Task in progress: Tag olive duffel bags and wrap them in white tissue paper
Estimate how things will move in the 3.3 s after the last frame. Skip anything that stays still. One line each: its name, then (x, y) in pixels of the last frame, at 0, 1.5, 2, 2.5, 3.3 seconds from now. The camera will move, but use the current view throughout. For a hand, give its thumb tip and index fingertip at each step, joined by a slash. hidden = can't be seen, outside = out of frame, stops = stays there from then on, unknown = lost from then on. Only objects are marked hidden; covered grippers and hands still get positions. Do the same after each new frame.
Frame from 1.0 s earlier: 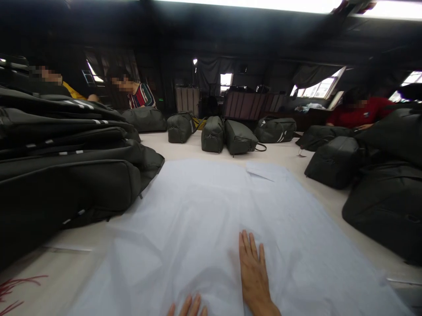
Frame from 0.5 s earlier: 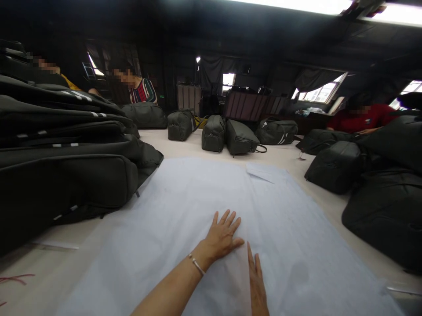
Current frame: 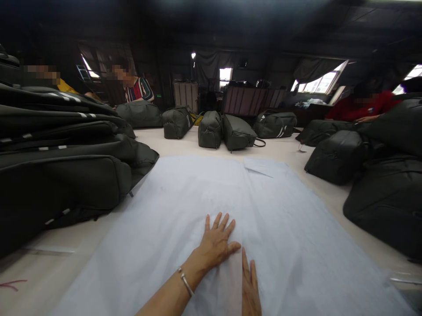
white tissue paper sheet: (179, 250) (194, 245) stops
left hand: (240, 244)/(235, 221) (230, 238)/(229, 219) (233, 243)/(231, 221) (241, 249)/(233, 221) unknown
right hand: (226, 282)/(222, 257) outside unknown

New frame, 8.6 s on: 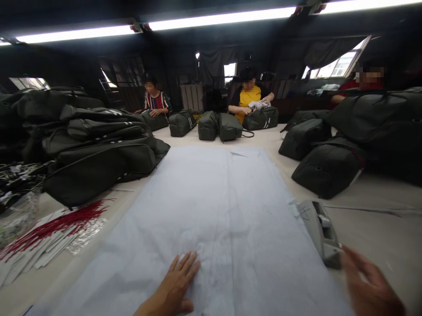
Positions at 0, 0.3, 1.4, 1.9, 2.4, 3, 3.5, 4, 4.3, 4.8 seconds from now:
strip of clear tape: hidden hidden (274, 227) (219, 193) (224, 191) stops
strip of clear tape: hidden hidden hidden hidden hidden hidden (351, 258) (253, 247) (202, 241) (205, 243)
left hand: (189, 312)/(201, 263) (188, 303)/(199, 263) (194, 314)/(201, 264) unknown

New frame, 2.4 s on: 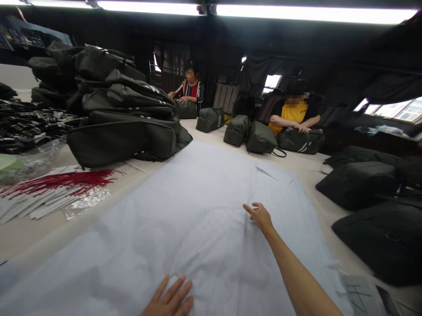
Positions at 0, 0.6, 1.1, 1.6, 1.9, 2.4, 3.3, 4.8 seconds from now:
white tissue paper sheet: (168, 246) (168, 246) (168, 246) (168, 246) (168, 246) (168, 246) (168, 246) (154, 266)
strip of clear tape: hidden hidden outside (273, 305) (216, 265) (217, 268) (240, 192) (240, 192)
left hand: (178, 312)/(193, 299) outside/(193, 294) outside/(190, 311) outside outside outside outside outside/(161, 278)
right hand: (247, 207)/(254, 207) outside outside unknown

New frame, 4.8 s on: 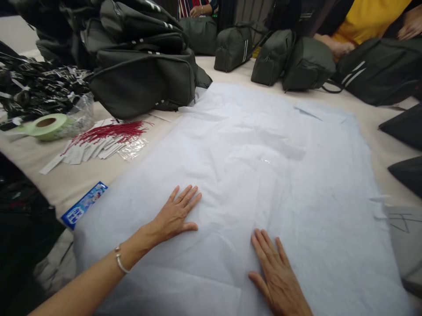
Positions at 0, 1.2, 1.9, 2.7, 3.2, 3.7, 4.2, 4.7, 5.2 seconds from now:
white tissue paper sheet: (194, 189) (179, 217) (185, 207) (185, 207) (185, 207) (185, 207) (185, 207) (185, 207) (190, 190)
strip of clear tape: hidden hidden hidden (418, 257) (314, 221) (248, 198) (253, 197) (262, 172) (262, 172)
left hand: (198, 227)/(201, 195) outside/(223, 256) outside/(221, 259) outside/(222, 260) outside/(225, 265) outside/(226, 263) outside/(228, 264) outside/(226, 265) (234, 298)/(234, 242)
right hand: (249, 268)/(253, 238) outside/(230, 282) outside/(299, 310) outside unknown

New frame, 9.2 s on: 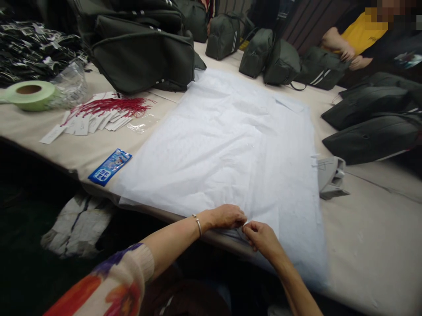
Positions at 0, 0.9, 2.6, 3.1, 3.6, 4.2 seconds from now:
left hand: (239, 224)/(238, 228) (232, 236)/(252, 229) unknown
right hand: (244, 228)/(247, 236) (213, 280)/(209, 278) (340, 181)/(337, 184) unknown

